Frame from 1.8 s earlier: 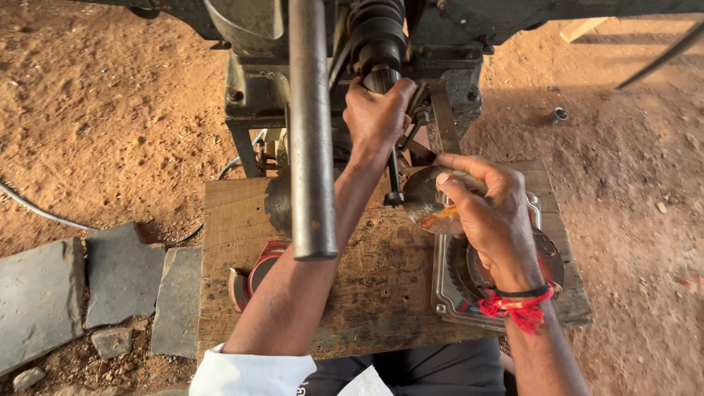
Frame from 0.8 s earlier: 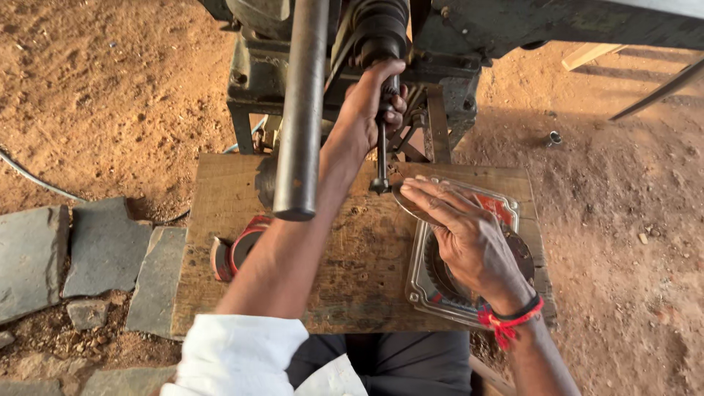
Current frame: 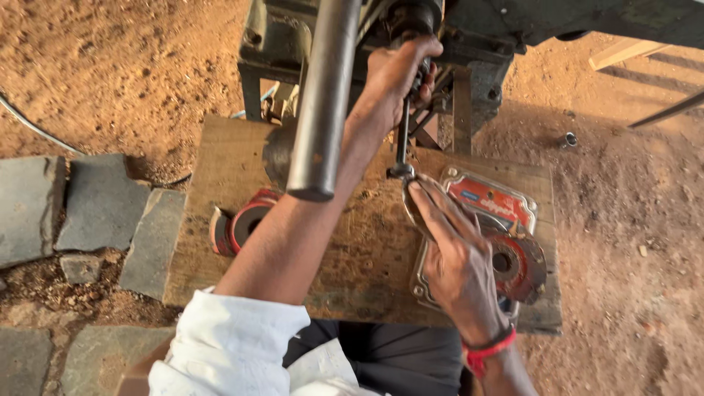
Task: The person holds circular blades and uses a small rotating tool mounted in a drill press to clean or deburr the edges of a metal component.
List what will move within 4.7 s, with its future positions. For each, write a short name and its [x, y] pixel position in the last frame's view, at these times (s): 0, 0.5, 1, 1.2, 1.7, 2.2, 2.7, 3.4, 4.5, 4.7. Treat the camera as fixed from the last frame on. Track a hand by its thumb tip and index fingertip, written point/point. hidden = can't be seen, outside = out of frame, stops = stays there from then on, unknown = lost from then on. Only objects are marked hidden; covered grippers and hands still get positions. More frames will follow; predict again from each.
thin round abrasive disc: [431, 209] [437, 214] [438, 208] [436, 198] [438, 194] [446, 198] [448, 204] [441, 190] stops
long-shank steel boring bit: [403, 143] [401, 160] [399, 161] [397, 155] [403, 145] [411, 143] [411, 155] [408, 141] stops
left hand: [436, 52]/[430, 59] [439, 65]/[433, 75] [436, 69]/[431, 81] [429, 69]/[427, 84] [413, 128]/[387, 154] [389, 185]/[391, 176] [396, 196]/[392, 192] [389, 181]/[386, 184] stops
right hand: [441, 228]/[417, 178] [436, 233]/[423, 189] [432, 237]/[419, 189] [433, 241]/[422, 191] [422, 243]/[424, 197] [438, 237]/[423, 182] [444, 232]/[426, 181] [435, 219]/[425, 165] [431, 229]/[423, 177] [438, 228]/[426, 179]

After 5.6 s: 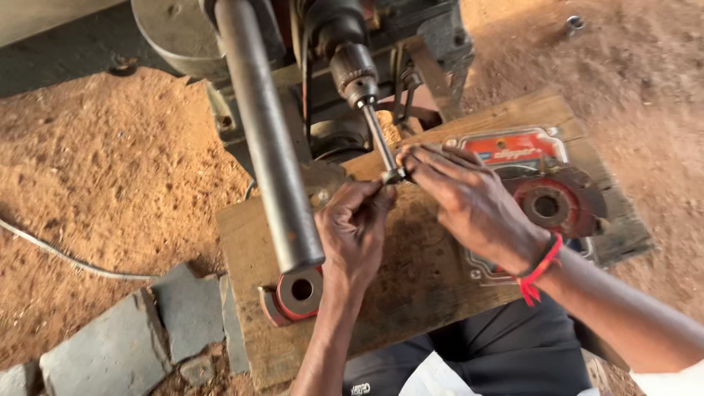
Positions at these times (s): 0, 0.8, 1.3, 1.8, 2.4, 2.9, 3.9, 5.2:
thin round abrasive disc: [440, 173] [440, 166] [447, 184] [438, 187] [444, 188] [441, 184] [436, 171] [521, 152]
right hand: [450, 212]/[419, 169] [451, 212]/[420, 165] [462, 223]/[417, 174] [455, 219]/[411, 175] [458, 221]/[413, 178] [450, 217]/[412, 175] [451, 202]/[411, 170] [526, 166]/[486, 120]

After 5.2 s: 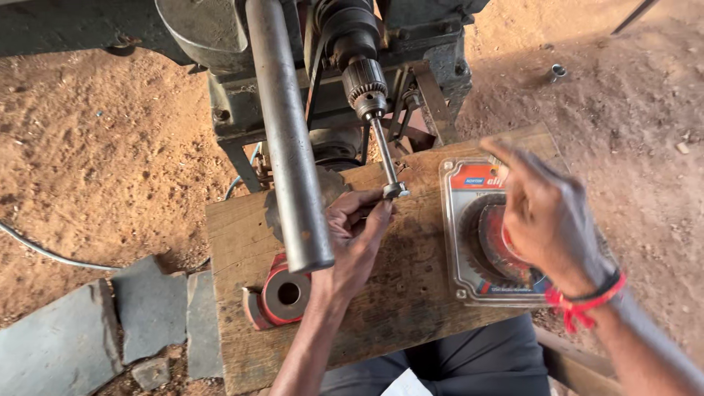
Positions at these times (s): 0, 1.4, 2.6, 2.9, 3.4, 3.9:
thin round abrasive disc: [519, 176] [434, 176] [435, 185] [439, 186] [445, 187] [446, 200]
right hand: [521, 190]/[490, 142] [442, 230]/[411, 186] [435, 229]/[416, 190] [438, 227]/[417, 188] [446, 230]/[419, 188] [446, 235]/[413, 188]

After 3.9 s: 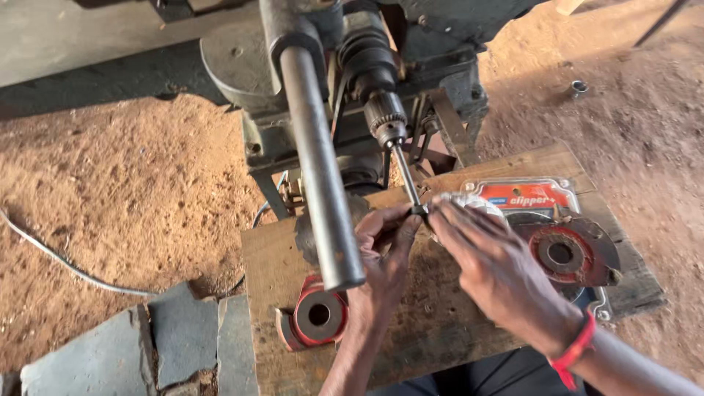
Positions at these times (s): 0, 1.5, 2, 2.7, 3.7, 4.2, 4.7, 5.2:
thin round abrasive disc: [468, 218] [460, 203] [467, 217] [460, 206] [505, 220] [502, 220] [498, 221] [493, 217]
left hand: [417, 219]/[410, 207] [416, 217]/[412, 204] [418, 217]/[413, 208] [413, 219]/[410, 211] [417, 229]/[407, 212] [435, 228]/[416, 216] [435, 220]/[415, 218] [434, 218]/[414, 214]
right hand: [470, 252]/[435, 206] [466, 251]/[439, 201] [470, 253]/[435, 206] [463, 242]/[437, 201] [514, 236]/[478, 198] [507, 232]/[482, 198] [505, 235]/[481, 198] [494, 229]/[469, 194]

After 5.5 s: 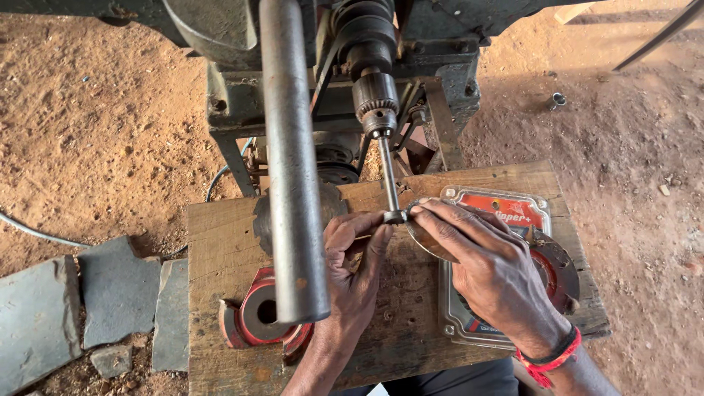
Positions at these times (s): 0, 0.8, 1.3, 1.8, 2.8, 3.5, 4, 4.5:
thin round abrasive disc: [443, 231] [439, 215] [440, 209] [440, 235] [452, 207] [446, 232] [571, 210] [525, 217]
left hand: [388, 231]/[387, 218] [383, 228]/[381, 220] [381, 225]/[377, 216] [385, 226]/[380, 210] [390, 216]/[384, 203] [390, 225]/[386, 210] [382, 221]/[380, 204] [383, 221]/[382, 206]
right hand: [461, 250]/[420, 207] [447, 255]/[423, 213] [448, 243]/[419, 210] [449, 250]/[417, 217] [451, 241]/[424, 197] [449, 251]/[420, 210] [571, 229]/[542, 182] [532, 236]/[496, 196]

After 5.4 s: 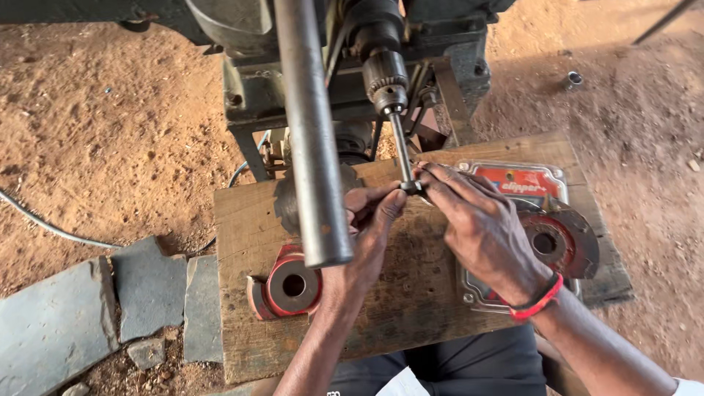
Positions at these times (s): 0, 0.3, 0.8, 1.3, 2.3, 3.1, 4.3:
thin round abrasive disc: [455, 190] [454, 192] [455, 186] [463, 206] [455, 190] [517, 194] [535, 208]
left hand: [397, 199]/[393, 192] [397, 200]/[397, 189] [397, 202]/[391, 194] [401, 204]/[399, 195] [396, 206]/[394, 199] [396, 216]/[400, 203] [433, 217]/[393, 177]
right hand: [456, 218]/[431, 186] [456, 229]/[430, 185] [453, 210]/[426, 178] [461, 229]/[432, 188] [455, 222]/[432, 188] [515, 219]/[483, 168] [542, 225]/[520, 179]

